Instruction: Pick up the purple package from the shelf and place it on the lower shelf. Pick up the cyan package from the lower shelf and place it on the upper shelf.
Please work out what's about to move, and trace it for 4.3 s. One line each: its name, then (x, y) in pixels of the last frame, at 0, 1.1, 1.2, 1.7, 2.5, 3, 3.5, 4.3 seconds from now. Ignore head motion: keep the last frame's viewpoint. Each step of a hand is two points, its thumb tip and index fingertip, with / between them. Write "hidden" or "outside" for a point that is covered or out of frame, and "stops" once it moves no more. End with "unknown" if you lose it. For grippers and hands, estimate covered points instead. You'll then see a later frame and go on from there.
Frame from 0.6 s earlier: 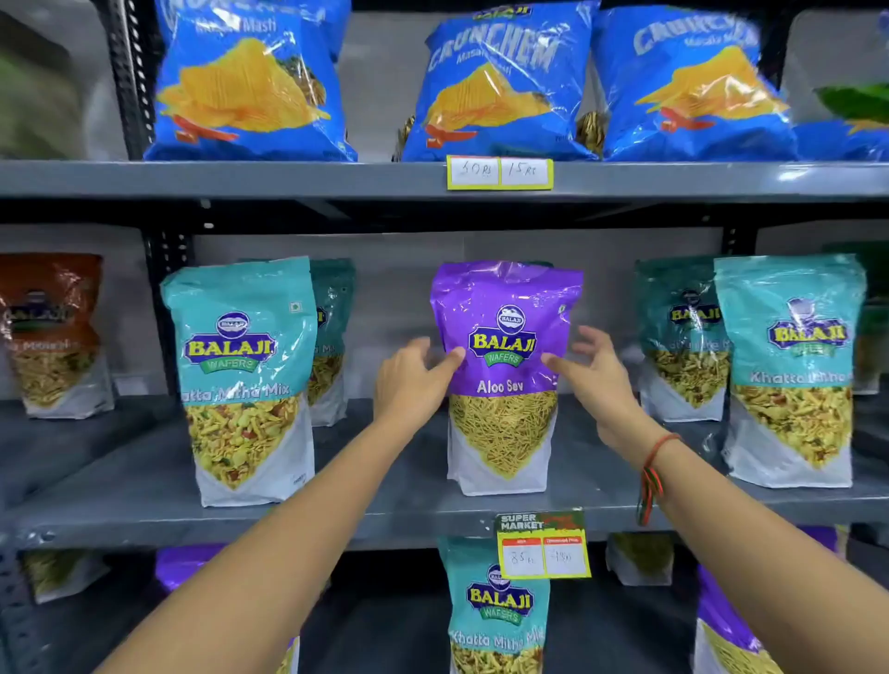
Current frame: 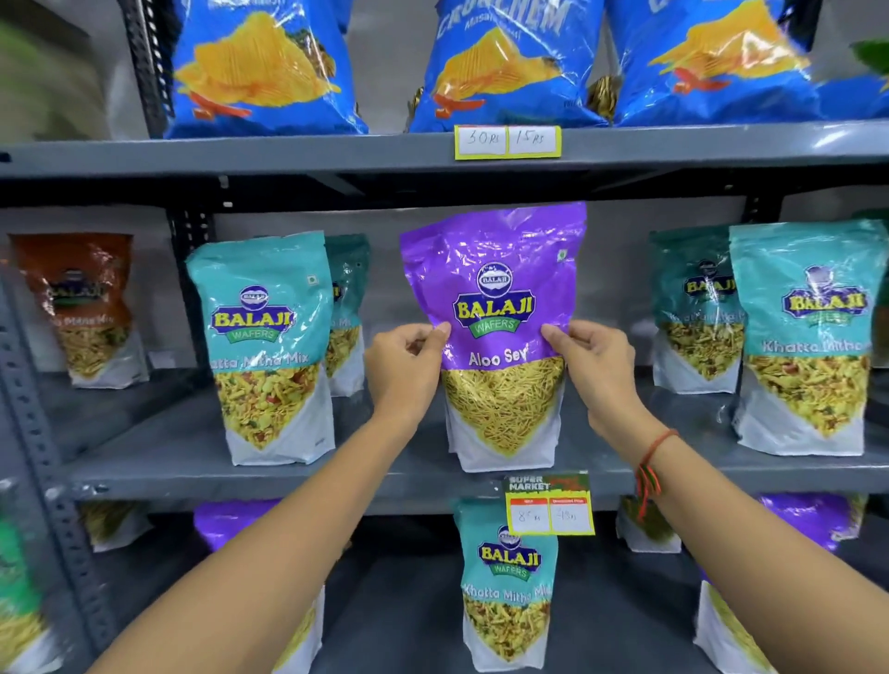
purple Balaji Aloo Sev pouch: (499, 341) (380, 593) (380, 593) (383, 581) stops
cyan Balaji Khatta Mitha pouch: (506, 584) (506, 584) (506, 584) (506, 584) (520, 611) (524, 611) (486, 366) (479, 356)
left hand: (447, 323)/(450, 346) (334, 591)/(336, 612) (336, 593)/(339, 609) (421, 579)/(422, 577) (479, 609)/(484, 627) (457, 602)/(458, 607) (429, 334)/(430, 342) (454, 438)/(423, 391)
right hand: (544, 328)/(538, 343) (416, 593)/(431, 625) (417, 592)/(426, 623) (489, 589)/(487, 589) (564, 608)/(559, 622) (586, 582)/(576, 588) (536, 334)/(538, 335) (501, 447)/(505, 387)

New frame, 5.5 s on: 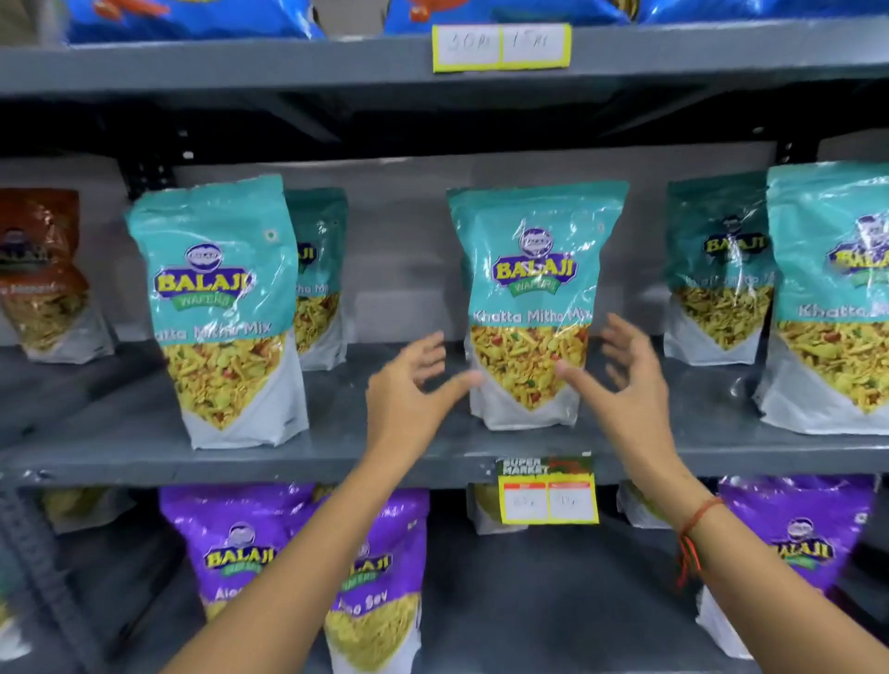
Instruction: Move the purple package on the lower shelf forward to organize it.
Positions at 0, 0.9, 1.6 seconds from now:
purple Balaji Aloo Sev pouch: (378, 586) (366, 580) (505, 568)
left hand: (479, 379)/(443, 337) outside/(336, 633) (500, 626)/(478, 596)
right hand: (555, 365)/(604, 318) outside/(401, 615) (525, 639)/(534, 596)

